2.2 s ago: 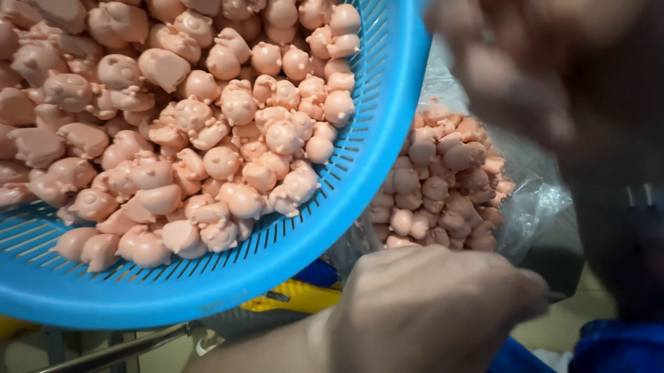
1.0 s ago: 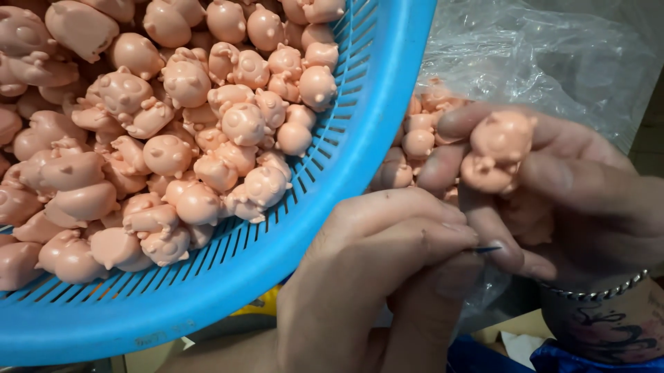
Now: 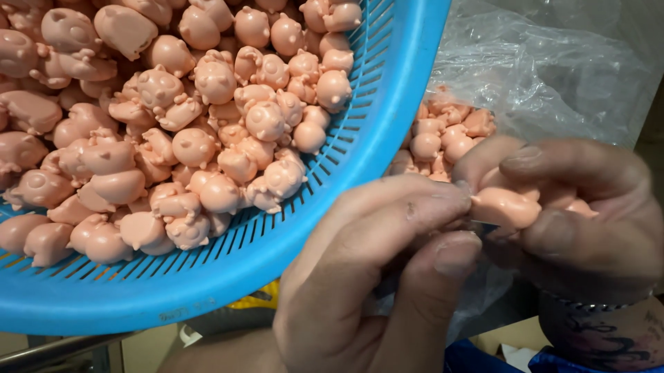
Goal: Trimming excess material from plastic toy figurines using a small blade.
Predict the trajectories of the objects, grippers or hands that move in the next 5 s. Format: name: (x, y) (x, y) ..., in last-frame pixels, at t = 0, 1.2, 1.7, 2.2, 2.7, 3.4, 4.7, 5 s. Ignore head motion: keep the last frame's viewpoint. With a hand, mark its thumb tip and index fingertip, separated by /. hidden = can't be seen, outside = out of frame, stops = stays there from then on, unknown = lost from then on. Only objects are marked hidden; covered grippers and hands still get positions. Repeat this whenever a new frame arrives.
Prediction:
pink plastic toy figurine: (506, 206) (504, 209) (498, 206) (496, 206) (497, 206) (496, 201) (490, 201) (487, 199)
pink plastic toy figurine: (574, 207) hidden hidden hidden hidden hidden (557, 214) (556, 214)
left hand: (461, 248)/(450, 201) (459, 239)/(445, 216) (461, 236)/(447, 218) (458, 234)/(445, 216) (465, 239)/(452, 218) (459, 237)/(447, 214) (451, 236)/(443, 224) (457, 242)/(448, 215)
right hand: (532, 232)/(519, 166) (492, 227)/(509, 177) (489, 216)/(503, 168) (484, 220)/(500, 170) (485, 216)/(498, 173) (484, 207)/(495, 166) (484, 213)/(480, 172) (480, 212)/(476, 171)

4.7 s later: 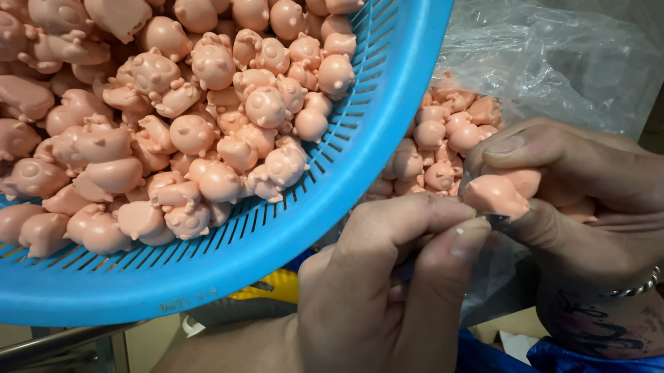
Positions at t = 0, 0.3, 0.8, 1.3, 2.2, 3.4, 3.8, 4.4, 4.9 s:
small craft blade: (495, 219) (498, 222) (528, 252) (499, 229) (495, 215) (522, 223) (501, 208) (491, 205) (499, 206)
pink plastic toy figurine: (501, 194) (498, 191) (508, 201) (516, 198) (519, 202) (554, 192) (528, 200) (524, 203) (518, 204)
pink plastic toy figurine: (574, 207) (573, 207) (580, 200) (588, 193) hidden (606, 195) hidden hidden hidden
left hand: (465, 234)/(456, 220) (471, 240)/(462, 211) (478, 267)/(477, 239) (459, 245)/(451, 219) (467, 234)/(461, 209) (491, 241)/(477, 216) (473, 232)/(468, 211) (458, 227)/(454, 207) (468, 227)/(465, 206)
right hand: (494, 206)/(490, 163) (490, 205)/(487, 161) (542, 239)/(528, 201) (535, 223)/(576, 85) (563, 218)/(529, 161) (603, 214)/(533, 99) (582, 172)/(498, 154) (567, 174)/(493, 157) (560, 178)/(489, 162)

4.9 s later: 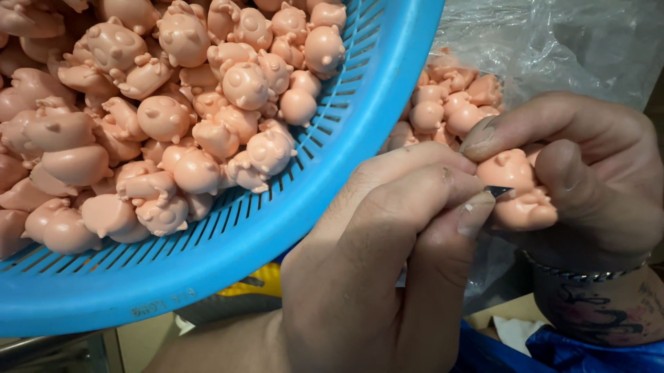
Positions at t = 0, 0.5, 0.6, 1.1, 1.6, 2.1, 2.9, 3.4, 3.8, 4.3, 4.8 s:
small craft blade: (498, 191) (501, 192) (497, 190) (494, 189) (501, 194) (501, 197) hidden hidden hidden hidden (470, 237)
pink plastic toy figurine: (517, 190) (516, 185) (514, 183) (508, 184) (509, 185) (515, 183) (511, 190) (519, 191) (527, 179) (529, 179) (542, 165)
left hand: (464, 214)/(461, 191) (469, 210)/(470, 186) (469, 210)/(471, 186) (477, 211)/(471, 186) (483, 207)/(487, 197) (480, 218)/(488, 198) (483, 206)/(490, 197) (486, 216)/(499, 205) (498, 230)/(515, 215) (507, 218)/(506, 199) (516, 216)/(498, 164)
right hand: (562, 160)/(486, 146) (553, 153)/(485, 142) (550, 146)/(483, 142) (540, 150)/(480, 143) (538, 154)/(481, 148) (548, 147)/(486, 143) (543, 157)/(483, 153) (552, 161)/(488, 152) (560, 149)/(496, 142) (583, 150)/(508, 134) (594, 128)/(501, 122)

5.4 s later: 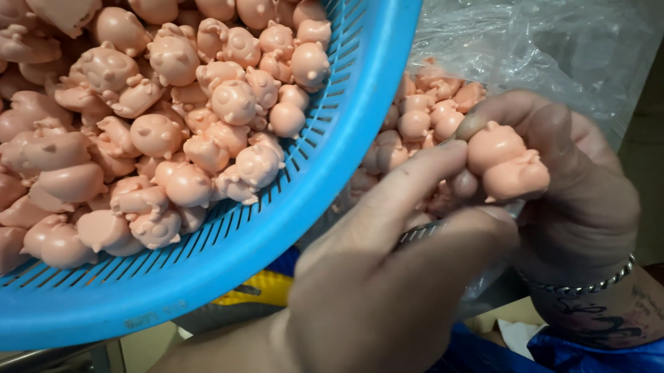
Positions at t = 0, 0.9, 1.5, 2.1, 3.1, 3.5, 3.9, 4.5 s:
small craft blade: (425, 231) (487, 185) hidden hidden (490, 219) (505, 245) (497, 233) (499, 228)
pink plastic toy figurine: (507, 163) (503, 188) (506, 182) (499, 157) hidden hidden hidden hidden
pink plastic toy figurine: hidden hidden hidden hidden (485, 156) (498, 148) (539, 163) (540, 169)
left hand: (493, 227)/(466, 161) (464, 211)/(465, 190) (479, 232)/(501, 198) (498, 256)/(503, 250) (479, 233)/(456, 208) (475, 263)/(459, 234) (469, 241)/(451, 221) (474, 242)/(455, 218)
right hand: (551, 121)/(471, 128) (556, 183)/(494, 154) (561, 179)/(506, 162) (536, 146)/(491, 123) (511, 166)/(482, 107) (556, 145)/(511, 103) (609, 146)/(555, 85) (629, 143)/(545, 111)

